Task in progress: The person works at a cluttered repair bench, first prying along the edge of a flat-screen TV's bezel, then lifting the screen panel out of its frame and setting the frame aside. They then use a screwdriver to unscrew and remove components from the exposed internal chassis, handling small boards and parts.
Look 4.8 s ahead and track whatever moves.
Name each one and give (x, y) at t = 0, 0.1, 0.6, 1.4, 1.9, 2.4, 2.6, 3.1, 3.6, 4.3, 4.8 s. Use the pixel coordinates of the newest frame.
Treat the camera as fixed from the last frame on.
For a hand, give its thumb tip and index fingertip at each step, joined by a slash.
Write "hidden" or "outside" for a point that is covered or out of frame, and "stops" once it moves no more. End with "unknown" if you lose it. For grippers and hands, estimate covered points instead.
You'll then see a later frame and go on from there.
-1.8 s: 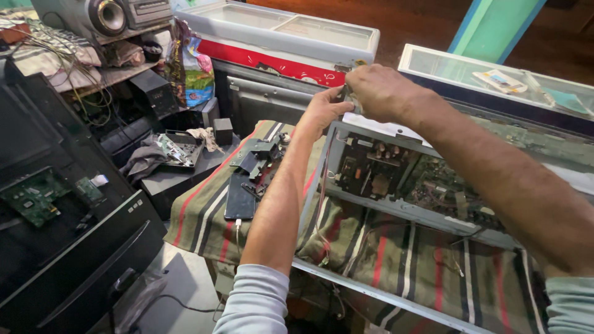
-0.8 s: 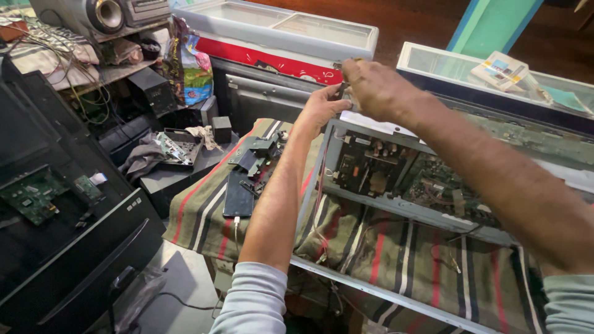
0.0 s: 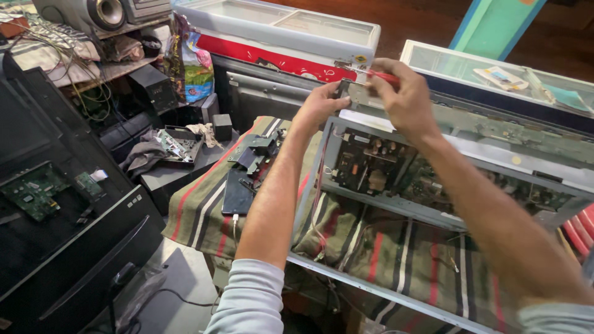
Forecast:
red-handled screwdriver: (376, 75) (353, 53) (309, 63) (405, 75) (379, 88) (380, 90) (377, 89) hidden hidden (377, 83) (376, 88)
TV panel chassis with circuit boards: (441, 176) (450, 176) (426, 177) (440, 177) (447, 179) (440, 180) (440, 179) stops
left hand: (351, 99)/(354, 82) (350, 99)/(350, 85) (343, 106)/(347, 104) (349, 103)/(350, 92) (349, 102)/(351, 90) (350, 101)/(350, 89) (350, 102)/(351, 89) stops
right hand: (375, 77)/(372, 65) (361, 54)/(351, 51) (312, 68)/(314, 63) (395, 82)/(400, 76) (370, 95)/(378, 83) (369, 95)/(377, 86) (366, 95)/(374, 86) (364, 100)/(372, 97) (373, 99)/(365, 92) (365, 91)/(375, 68) (366, 95)/(372, 73)

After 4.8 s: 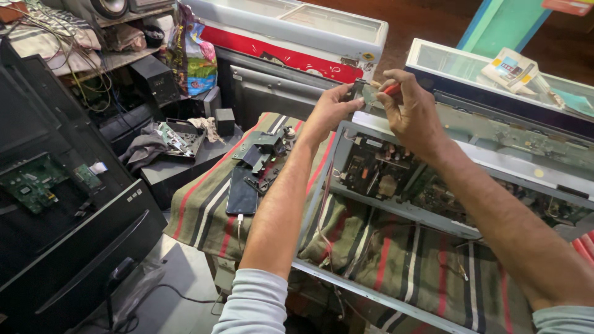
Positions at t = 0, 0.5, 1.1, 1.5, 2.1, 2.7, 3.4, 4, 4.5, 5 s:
red-handled screwdriver: (391, 89) (392, 89) (391, 88) (384, 86) (374, 84) (375, 80) (419, 114) (409, 127) (406, 162) (419, 174)
metal bezel frame with white strip: (475, 156) (475, 156) (475, 156) (475, 156) (475, 156) (475, 156) (474, 161) (458, 164) (491, 165) (511, 168)
TV panel chassis with circuit boards: (450, 181) (450, 181) (449, 181) (449, 180) (448, 179) (445, 179) (461, 176) (456, 176) (479, 182) (484, 184)
right hand: (379, 96)/(388, 73) (380, 96)/(389, 79) (379, 96)/(391, 79) (371, 92)/(385, 84) (370, 93)/(379, 81) (370, 90)/(374, 74) (371, 129)/(370, 119) (367, 146)/(373, 145) (415, 144)/(411, 127) (415, 156)/(411, 143)

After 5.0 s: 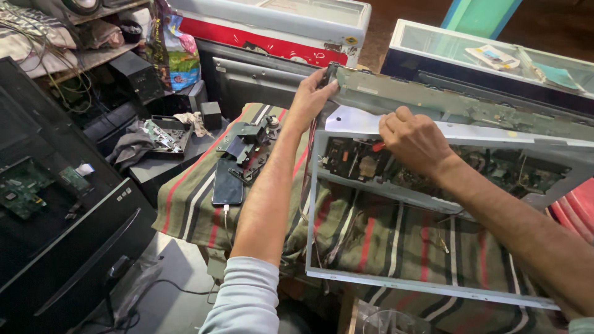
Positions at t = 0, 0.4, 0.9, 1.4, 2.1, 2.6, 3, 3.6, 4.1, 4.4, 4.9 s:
red-handled screwdriver: (379, 147) (378, 157) (400, 159) (431, 169) (479, 189) (475, 239) stops
metal bezel frame with white strip: (459, 134) (459, 138) (472, 140) (482, 144) (469, 162) (479, 164) (470, 172) (481, 226) (485, 249) (475, 253) (456, 177)
TV panel chassis with circuit boards: (459, 158) (458, 159) (462, 162) (463, 133) (445, 141) (434, 141) (428, 146) (423, 153) (420, 154) (419, 153) (426, 152)
left hand: (337, 83)/(339, 72) (336, 84)/(338, 70) (334, 83)/(336, 71) (332, 84)/(334, 72) (329, 84)/(332, 71) stops
right hand: (391, 134)/(386, 121) (392, 141)/(387, 126) (407, 148)/(405, 129) (430, 152)/(424, 130) (466, 172)/(464, 160) (496, 170)/(496, 145) (498, 174)/(505, 172) (525, 219)/(530, 209) (540, 246)/(549, 238) (529, 252)/(532, 238) (511, 183)/(516, 173)

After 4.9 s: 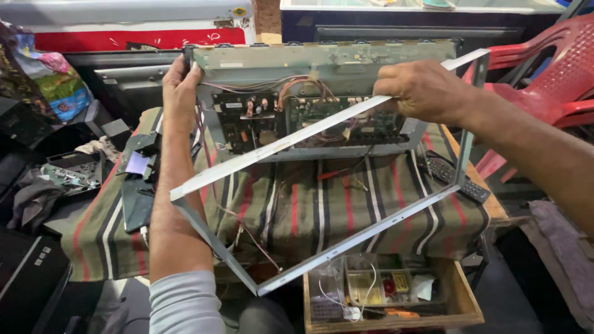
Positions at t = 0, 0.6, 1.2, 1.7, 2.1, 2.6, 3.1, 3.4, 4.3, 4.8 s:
metal bezel frame with white strip: (339, 118) (356, 107) (354, 121) (354, 148) (348, 158) (364, 154) (360, 147) (366, 150) (359, 165) (356, 178)
TV panel chassis with circuit boards: (320, 102) (319, 98) (321, 97) (322, 102) (323, 102) (332, 105) (334, 97) (332, 101) (320, 103) (321, 104)
right hand: (384, 107)/(384, 97) (396, 107)/(375, 98) (389, 126)/(381, 107) (397, 154)/(368, 137) (378, 160)/(369, 144) (385, 142)/(371, 135) (384, 134)/(375, 112) (387, 142)/(391, 136) (389, 156)/(399, 161) (394, 171)/(396, 179)

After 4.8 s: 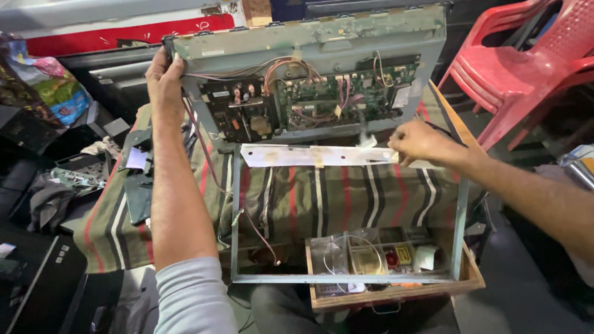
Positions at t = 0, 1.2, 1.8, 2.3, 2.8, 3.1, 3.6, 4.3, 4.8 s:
red-handled screwdriver: (327, 155) (327, 155) (327, 155) (327, 155) (327, 155) (327, 155) (327, 155) (340, 159) (352, 163)
metal bezel frame with white strip: (353, 156) (364, 211) (549, 204) outside (524, 214) (502, 213) (504, 228) (516, 198) (516, 198)
TV panel chassis with circuit boards: (311, 83) (310, 87) (301, 91) (284, 95) (297, 86) (298, 86) (296, 86) (306, 87) (317, 88)
left hand: (180, 56)/(181, 44) (177, 56)/(179, 44) (175, 55)/(179, 50) (172, 64)/(181, 54) (167, 60)/(169, 42) (166, 55)/(165, 36) (163, 60)/(163, 43) (164, 58)/(156, 44) (168, 68)/(166, 51)
right hand: (390, 146)/(393, 153) (489, 219)/(465, 192) (593, 200)/(588, 181) outside (505, 238)/(522, 246) (490, 239)/(502, 246) (505, 237)/(509, 246) (331, 173)/(314, 156) (363, 174)/(361, 162)

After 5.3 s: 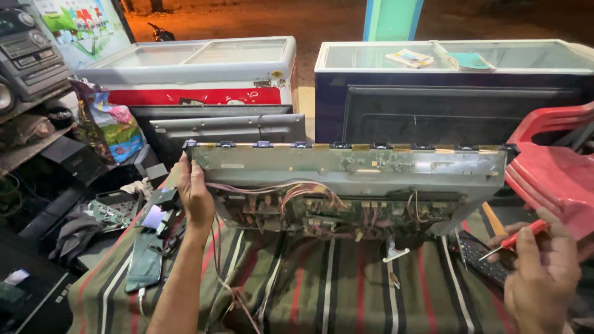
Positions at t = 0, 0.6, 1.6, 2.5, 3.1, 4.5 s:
red-handled screwdriver: (515, 238) (484, 227) (484, 188) (265, 133) (235, 130) (230, 129)
TV panel chassis with circuit boards: (343, 190) (342, 187) (334, 184) (342, 178) (330, 178) (322, 179)
left hand: (193, 162)/(191, 147) (200, 155)/(202, 138) (194, 146)/(201, 135) (215, 138)/(213, 125) (227, 144)/(214, 123) (230, 146)/(212, 125)
right hand: (526, 232)/(534, 217) (498, 219)/(511, 201) (479, 186)/(510, 170) (257, 131)/(270, 109) (233, 133)/(236, 112) (226, 134)/(226, 112)

